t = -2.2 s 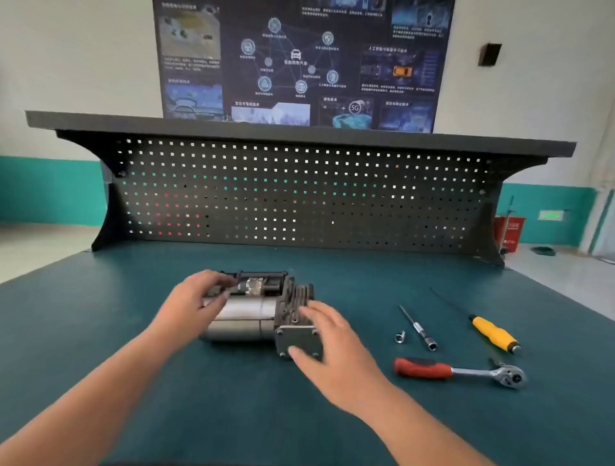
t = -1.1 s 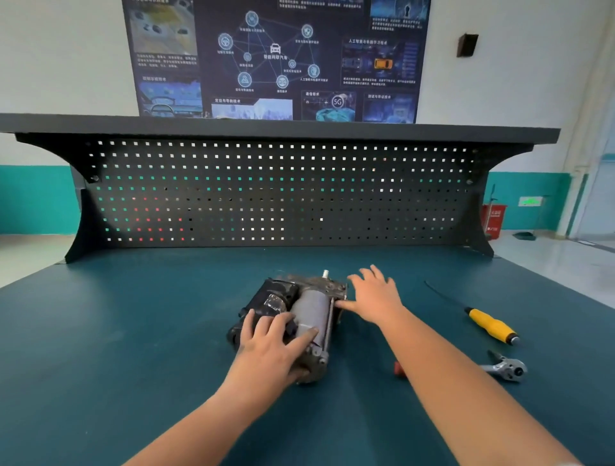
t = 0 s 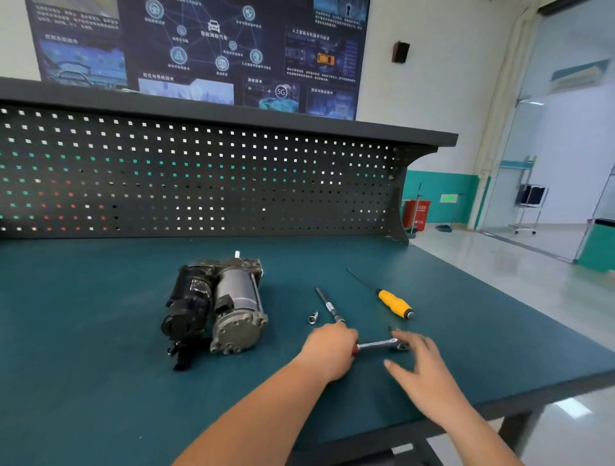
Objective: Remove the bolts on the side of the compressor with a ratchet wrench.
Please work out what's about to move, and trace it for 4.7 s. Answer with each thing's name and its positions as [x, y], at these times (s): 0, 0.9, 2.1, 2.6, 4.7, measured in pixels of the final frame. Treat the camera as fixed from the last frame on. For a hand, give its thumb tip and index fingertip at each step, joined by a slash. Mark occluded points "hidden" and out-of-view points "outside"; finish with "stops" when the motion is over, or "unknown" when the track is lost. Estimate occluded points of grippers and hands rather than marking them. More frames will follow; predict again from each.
grey and black compressor: [217, 306] [222, 304] [196, 328] stops
red-handled ratchet wrench: [363, 347] [369, 339] hidden [302, 396] [256, 364]
left hand: [348, 348]/[347, 337] [223, 337]/[214, 304] unknown
right hand: [385, 362]/[388, 334] [402, 286]/[390, 297] unknown

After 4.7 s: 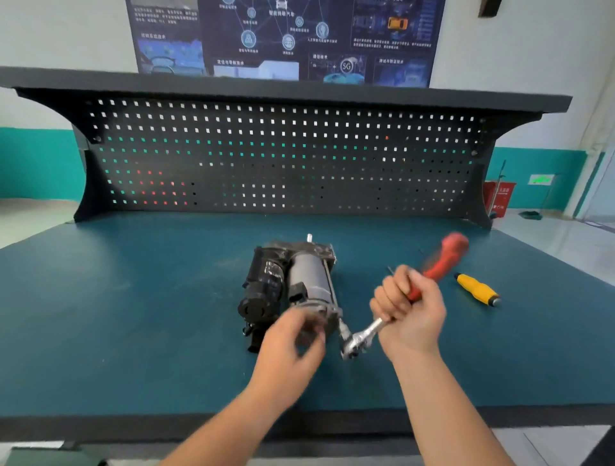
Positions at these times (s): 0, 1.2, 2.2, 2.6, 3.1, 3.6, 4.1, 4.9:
red-handled ratchet wrench: [402, 303] [354, 285] [286, 299] [414, 325] [369, 286] [333, 284] [416, 323] [409, 307]
left hand: [323, 339]/[334, 331] [347, 327]/[352, 333] [346, 330]/[346, 329] [349, 326]/[355, 335] [354, 331]/[355, 336] [345, 336]/[355, 341] [348, 326]/[355, 336] [349, 325]/[354, 341]
right hand: [402, 269]/[408, 293] [331, 256]/[333, 257] [249, 291]/[269, 295] [435, 291]/[434, 310] [343, 244]/[352, 255] [295, 258]/[314, 266] [430, 289]/[429, 304] [406, 271]/[416, 289]

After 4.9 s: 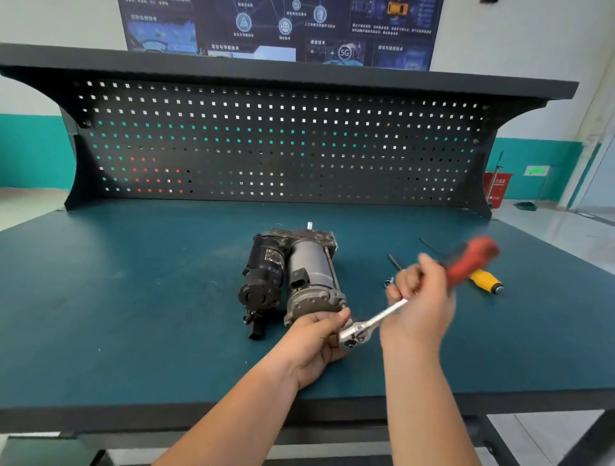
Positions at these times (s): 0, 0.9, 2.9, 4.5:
red-handled ratchet wrench: [416, 293] [299, 281] [287, 291] [428, 323]
right hand: [414, 256]/[424, 274] [264, 260]/[287, 272] [242, 277]/[259, 280] [441, 290]/[446, 306]

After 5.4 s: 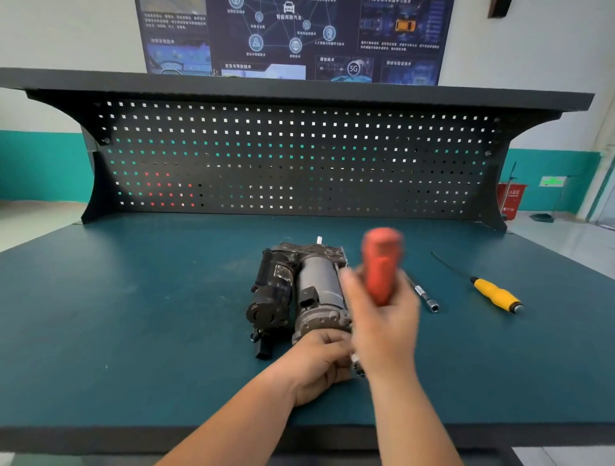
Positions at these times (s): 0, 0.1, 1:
red-handled ratchet wrench: [373, 303] [427, 320] [339, 309]
right hand: [344, 272]/[347, 275] [423, 276]/[424, 294] [304, 291]/[314, 290]

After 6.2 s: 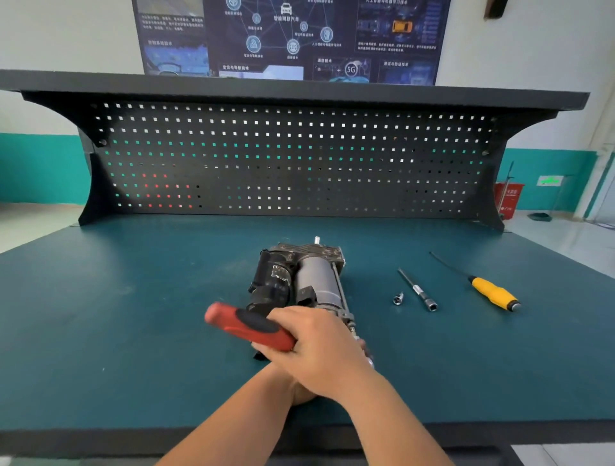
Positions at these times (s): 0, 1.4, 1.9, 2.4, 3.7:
red-handled ratchet wrench: [290, 342] [430, 351] [318, 308] [390, 267] [304, 289]
right hand: [253, 338]/[268, 338] [439, 313]/[442, 334] [286, 295]/[292, 306] [371, 234]/[387, 259] [282, 277]/[299, 293]

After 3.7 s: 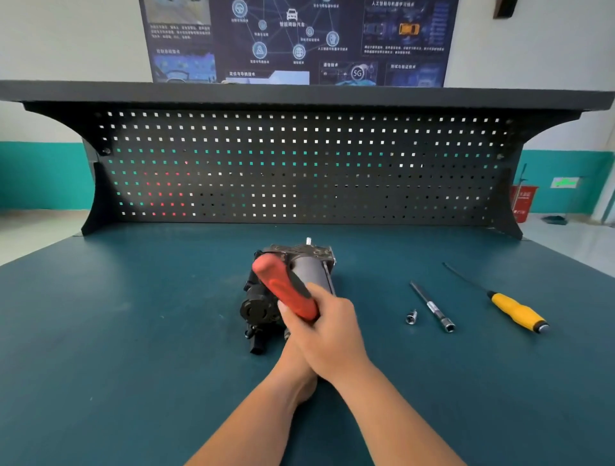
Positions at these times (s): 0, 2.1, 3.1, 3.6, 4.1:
red-handled ratchet wrench: [307, 314] [336, 303] [372, 294] [387, 302] [356, 299]
left hand: [319, 277]/[307, 303] [346, 333]/[351, 334] [342, 328]/[348, 329] [354, 338]/[353, 342] [340, 331]/[349, 334]
right hand: [283, 301]/[303, 319] [309, 293]/[310, 301] [355, 276]/[350, 287] [370, 283]/[369, 295] [327, 285]/[331, 300]

